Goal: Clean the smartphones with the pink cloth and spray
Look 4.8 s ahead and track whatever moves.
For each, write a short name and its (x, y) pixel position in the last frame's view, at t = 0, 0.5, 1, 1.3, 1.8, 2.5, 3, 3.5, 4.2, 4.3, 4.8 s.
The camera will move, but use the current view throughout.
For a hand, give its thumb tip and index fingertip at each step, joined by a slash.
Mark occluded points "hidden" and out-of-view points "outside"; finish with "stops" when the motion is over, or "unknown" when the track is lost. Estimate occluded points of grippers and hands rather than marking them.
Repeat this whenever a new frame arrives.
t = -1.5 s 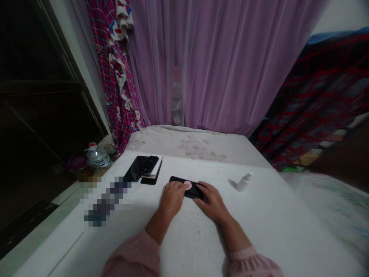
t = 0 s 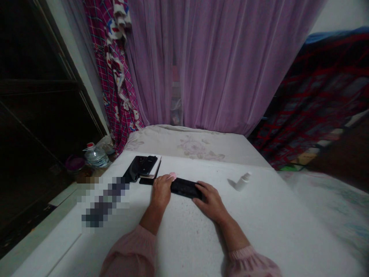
small pink cloth: (172, 176) (191, 185) (179, 177) (173, 176) (179, 180) (180, 180) (174, 177) (190, 184) (186, 176) (189, 178) (180, 175)
left hand: (168, 182)/(176, 178) (188, 191)/(195, 188) (175, 182)/(181, 181) (169, 181)/(175, 178) (176, 184)/(182, 183) (175, 184)/(181, 182) (170, 182)/(175, 179) (187, 190)/(193, 188) (184, 180)/(188, 180) (188, 183)/(192, 181) (178, 179)/(182, 177)

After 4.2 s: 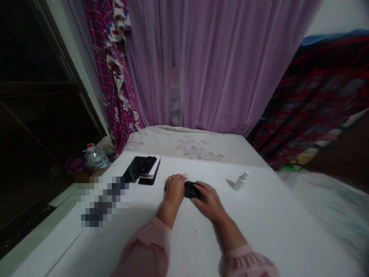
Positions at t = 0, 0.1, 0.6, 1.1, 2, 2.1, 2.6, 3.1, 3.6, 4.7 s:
small pink cloth: (184, 176) (188, 178) (179, 175) (173, 173) (181, 178) (178, 177) (177, 177) (192, 185) (177, 176) (191, 185)
left hand: (183, 181)/(187, 180) (187, 183)/(191, 181) (177, 180)/(181, 178) (171, 178)/(175, 175) (178, 183)/(183, 181) (174, 182)/(180, 179) (173, 182)/(178, 179) (189, 191)/(195, 188) (173, 182)/(178, 179) (188, 191)/(194, 189)

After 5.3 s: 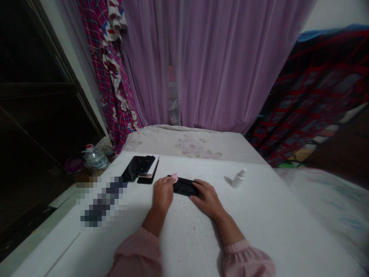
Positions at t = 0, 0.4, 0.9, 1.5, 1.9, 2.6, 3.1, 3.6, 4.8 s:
small pink cloth: (175, 178) (187, 184) (174, 180) (174, 181) (188, 187) (176, 182) (169, 179) (187, 187) (172, 180)
left hand: (171, 183)/(176, 180) (183, 190)/(189, 187) (170, 185)/(176, 182) (171, 187)/(176, 183) (184, 194)/(190, 192) (172, 187)/(178, 184) (166, 185)/(171, 181) (183, 194)/(190, 191) (167, 186)/(174, 182)

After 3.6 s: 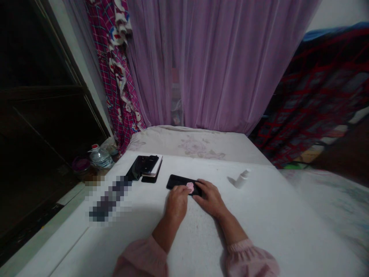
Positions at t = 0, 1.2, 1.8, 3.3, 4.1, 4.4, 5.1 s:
small pink cloth: (190, 187) (176, 180) (195, 190) (188, 183) (172, 175) (176, 177) (187, 181)
left hand: (186, 193)/(193, 191) (170, 185)/(177, 182) (190, 195)/(198, 193) (185, 188)/(191, 186) (168, 180)/(175, 176) (172, 181)/(178, 179) (183, 185)/(189, 184)

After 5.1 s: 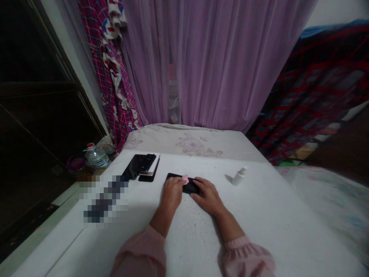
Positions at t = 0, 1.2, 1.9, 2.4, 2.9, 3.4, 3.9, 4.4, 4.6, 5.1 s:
small pink cloth: (185, 179) (191, 180) (171, 172) (187, 178) (182, 175) (174, 173) (191, 178) (182, 173) (176, 171) (173, 170)
left hand: (181, 183)/(187, 182) (189, 184)/(193, 184) (169, 176)/(173, 175) (185, 182)/(189, 182) (179, 179)/(184, 179) (171, 177)/(176, 175) (189, 183)/(193, 183) (180, 177)/(184, 177) (174, 173)/(177, 174) (172, 173)/(175, 173)

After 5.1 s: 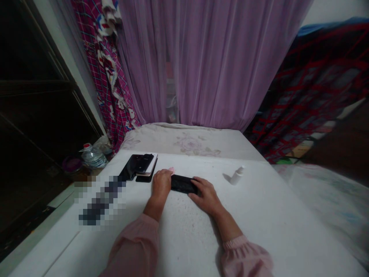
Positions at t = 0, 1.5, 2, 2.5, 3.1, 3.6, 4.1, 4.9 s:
small pink cloth: (171, 170) (169, 171) (185, 181) (176, 178) (188, 183) (174, 181) (163, 182) (162, 183)
left hand: (170, 173)/(173, 173) (167, 175)/(172, 174) (183, 187)/(187, 185) (172, 183)/(177, 181) (185, 189)/(189, 187) (170, 186)/(175, 184) (160, 187)/(166, 183) (160, 187)/(165, 184)
right hand: (191, 194)/(190, 181) (191, 194)/(190, 181) (191, 193)/(189, 181) (191, 194)/(190, 181) (191, 193)/(189, 181) (191, 194)/(190, 181) (190, 194)/(191, 179) (201, 188)/(198, 186)

